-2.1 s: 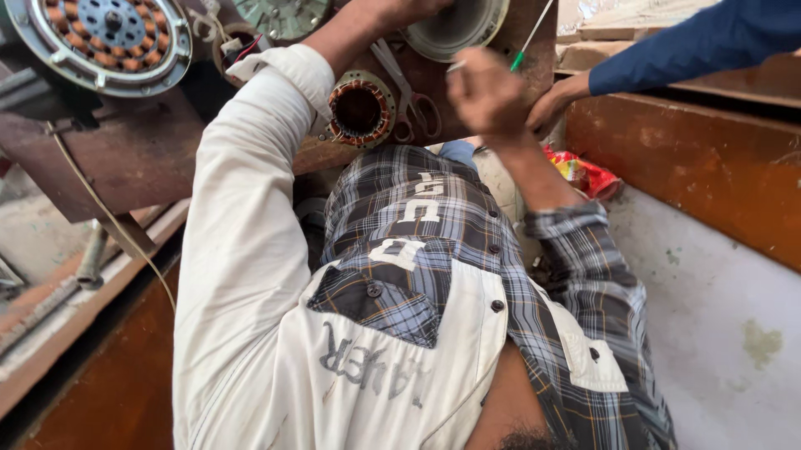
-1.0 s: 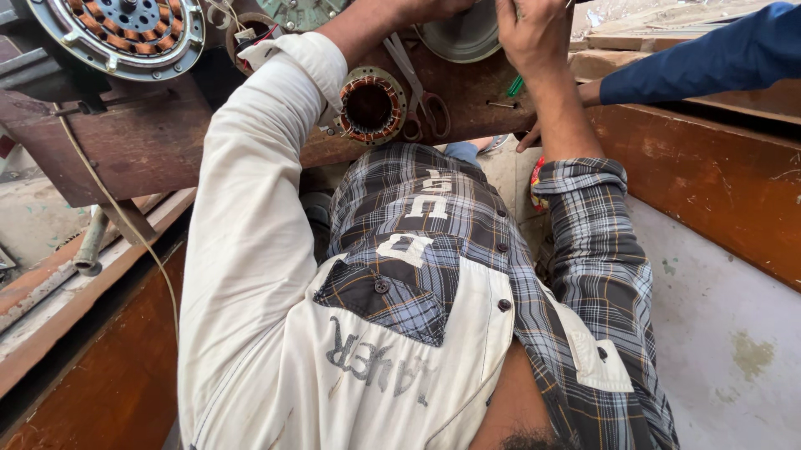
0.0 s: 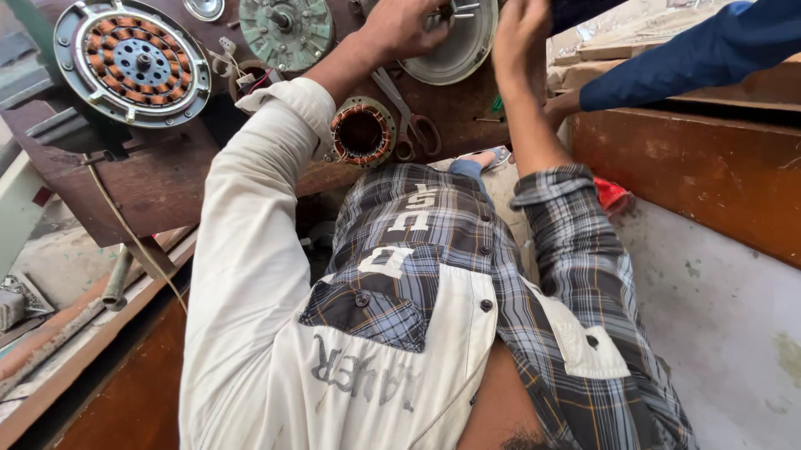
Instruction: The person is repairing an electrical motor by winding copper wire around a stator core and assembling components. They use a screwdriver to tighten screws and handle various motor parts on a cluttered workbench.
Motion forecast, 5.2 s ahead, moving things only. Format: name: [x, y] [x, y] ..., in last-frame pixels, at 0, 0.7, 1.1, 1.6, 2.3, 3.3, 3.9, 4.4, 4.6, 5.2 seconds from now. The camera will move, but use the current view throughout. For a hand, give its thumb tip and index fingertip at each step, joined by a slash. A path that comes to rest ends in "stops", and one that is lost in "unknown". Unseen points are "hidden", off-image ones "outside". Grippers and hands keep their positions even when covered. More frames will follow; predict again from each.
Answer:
steel bearing puller with cross handles: [448, 11] [449, 9] [453, 13] [447, 10] [450, 13] [450, 19] [486, 19] [483, 2] [483, 10] [480, 30]
left hand: [447, 25]/[444, 4] [450, 14]/outside [449, 18]/[446, 2] [448, 20]/[447, 2] [446, 25]/[445, 9] [462, 21]/[446, 14] [481, 38]/[482, 12] [483, 25]/outside [487, 10]/outside [489, 35]/[481, 18]
right hand: [497, 1]/outside [410, 143]/[400, 141] [430, 103]/[426, 98] [422, 110]/[417, 109] [453, 53]/[462, 18] [444, 32]/[442, 34] [463, 37]/[469, 30] [471, 22]/[476, 18] [454, 43]/[466, 29] [459, 59]/[468, 26]

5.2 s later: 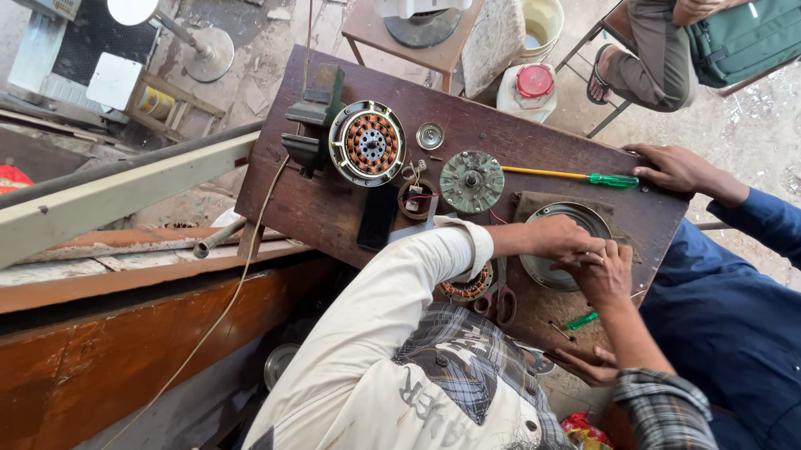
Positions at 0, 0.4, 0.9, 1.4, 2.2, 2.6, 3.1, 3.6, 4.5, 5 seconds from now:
steel bearing puller with cross handles: [588, 255] [597, 246] [596, 262] [589, 252] [587, 261] [593, 256] [582, 256] [557, 269] [577, 247] [579, 248]
left hand: [594, 262]/[593, 249] [602, 246]/[590, 235] [588, 268]/[599, 261] [592, 260]/[585, 247] [583, 263]/[587, 253] [597, 250]/[584, 241] [581, 253]/[584, 246] [571, 270]/[564, 256] [564, 251]/[573, 239] [584, 248]/[572, 237]
right hand: [560, 262]/[579, 247] [574, 246]/[583, 245] [569, 263]/[575, 262] [579, 258]/[587, 257] [569, 261]/[578, 256] [561, 258]/[573, 254] [548, 247]/[556, 241] [560, 252]/[566, 245] [564, 248]/[573, 243] [553, 243]/[563, 241]

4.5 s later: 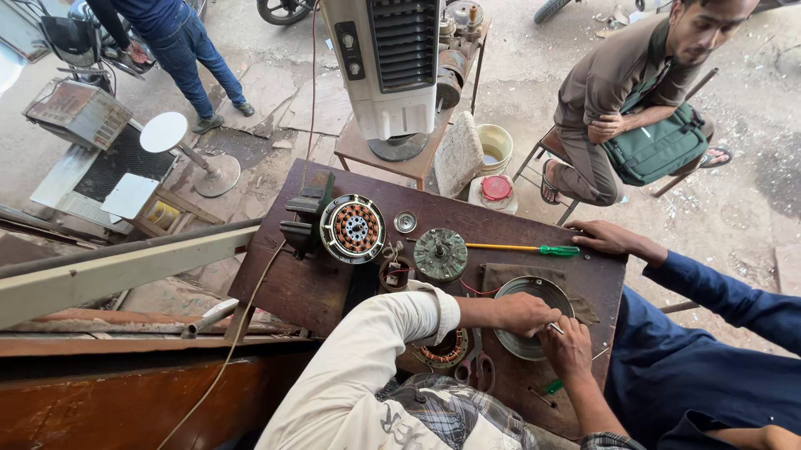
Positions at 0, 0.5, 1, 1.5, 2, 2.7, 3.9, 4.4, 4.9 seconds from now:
steel bearing puller with cross handles: [553, 328] [556, 329] [543, 325] [558, 312] [557, 324] hidden hidden hidden [531, 310]
left hand: [542, 331]/[547, 319] [558, 327]/[546, 317] [540, 331]/[545, 317] [563, 317]/[552, 306] [560, 327]/[553, 312] [549, 323]/[552, 319] unknown
right hand: [542, 330]/[550, 325] [532, 327]/[541, 325] [530, 331]/[538, 328] [528, 322]/[537, 322] [531, 323]/[537, 325] [522, 326]/[535, 319] [514, 318]/[517, 317] unknown

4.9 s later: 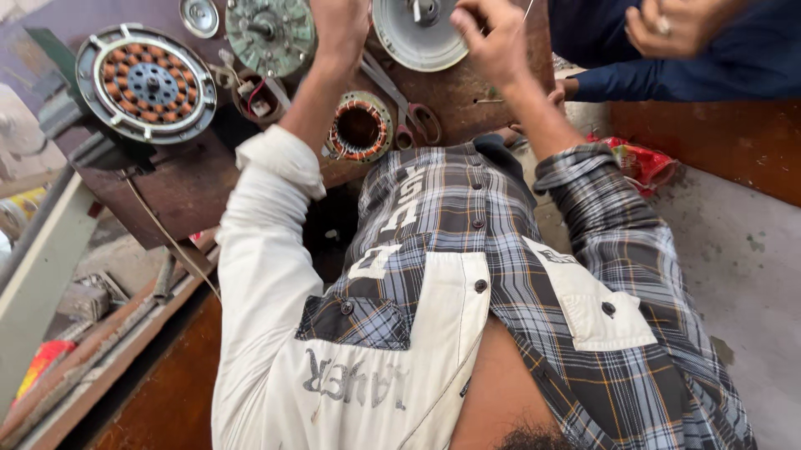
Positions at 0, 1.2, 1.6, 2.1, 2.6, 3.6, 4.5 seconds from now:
steel bearing puller with cross handles: [423, 9] [467, 75] [483, 84] [486, 81] [499, 78] [488, 93] [484, 91]
left hand: outside [432, 40]/[446, 64] [458, 46]/[458, 72] [461, 45]/[460, 71] [501, 31]/[494, 56] [476, 52]/[467, 77] [470, 56]/[462, 81]
right hand: [455, 12]/[463, 12] [473, 89]/[498, 55] [519, 80]/[526, 57] [517, 89]/[526, 57] [539, 89]/[555, 62] [521, 101]/[524, 79] [524, 99]/[526, 75]

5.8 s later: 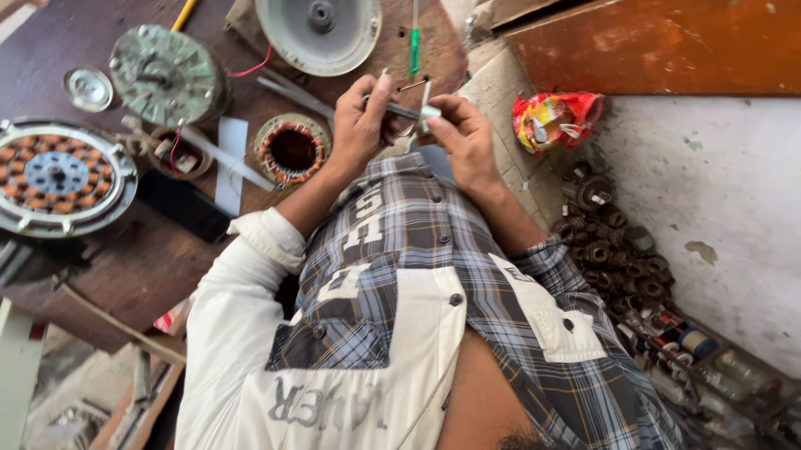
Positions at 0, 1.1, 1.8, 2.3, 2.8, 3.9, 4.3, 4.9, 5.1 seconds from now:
round grey metal motor cover: [319, 19] [319, 19] [319, 19] [319, 19] [319, 19] [319, 19] [319, 19] outside outside
steel bearing puller with cross handles: [411, 112] [439, 107] [394, 105] [294, 169] [276, 196] [291, 204] [304, 258] [410, 336] [409, 316]
left hand: [384, 80]/[393, 99] [412, 90]/[417, 97] [366, 109]/[378, 110] [273, 188]/[287, 184] [248, 205]/[264, 202] [270, 211]/[282, 212] [287, 265]/[296, 264] [393, 325]/[401, 335] [392, 313]/[400, 314]
right hand: [434, 115]/[431, 99] [469, 97]/[458, 83] [416, 93]/[404, 72] [416, 50]/[423, 10] [429, 73]/[447, 40] [410, 53]/[428, 32] outside outside outside

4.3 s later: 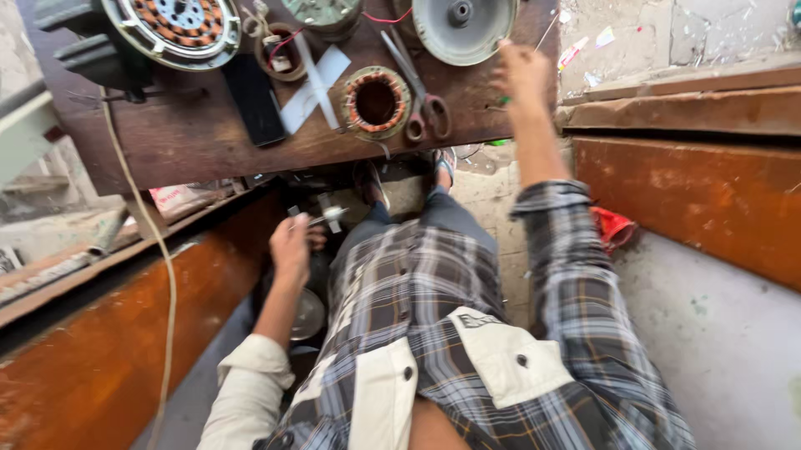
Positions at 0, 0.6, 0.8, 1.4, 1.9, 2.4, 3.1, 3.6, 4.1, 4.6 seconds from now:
round grey metal motor cover: [463, 16] outside outside outside outside [334, 3] [442, 18] [481, 16] [465, 17] [465, 17]
steel bearing puller with cross handles: [319, 219] [368, 341] [376, 321] [398, 337] [391, 327] [373, 320] [362, 305] [332, 289] [288, 253] [282, 256]
left hand: [303, 216]/[309, 221] [358, 323]/[360, 336] [364, 311]/[369, 316] [384, 324]/[389, 332] [381, 315]/[387, 323] [363, 307]/[368, 315] [354, 295]/[358, 301] [325, 277]/[327, 283] [283, 242]/[279, 249] [280, 243]/[277, 252]
right hand: [502, 43]/[507, 48] outside outside outside outside outside [489, 42]/[482, 37] [510, 47]/[505, 48] [377, 78]/[378, 50] [394, 92]/[401, 87]

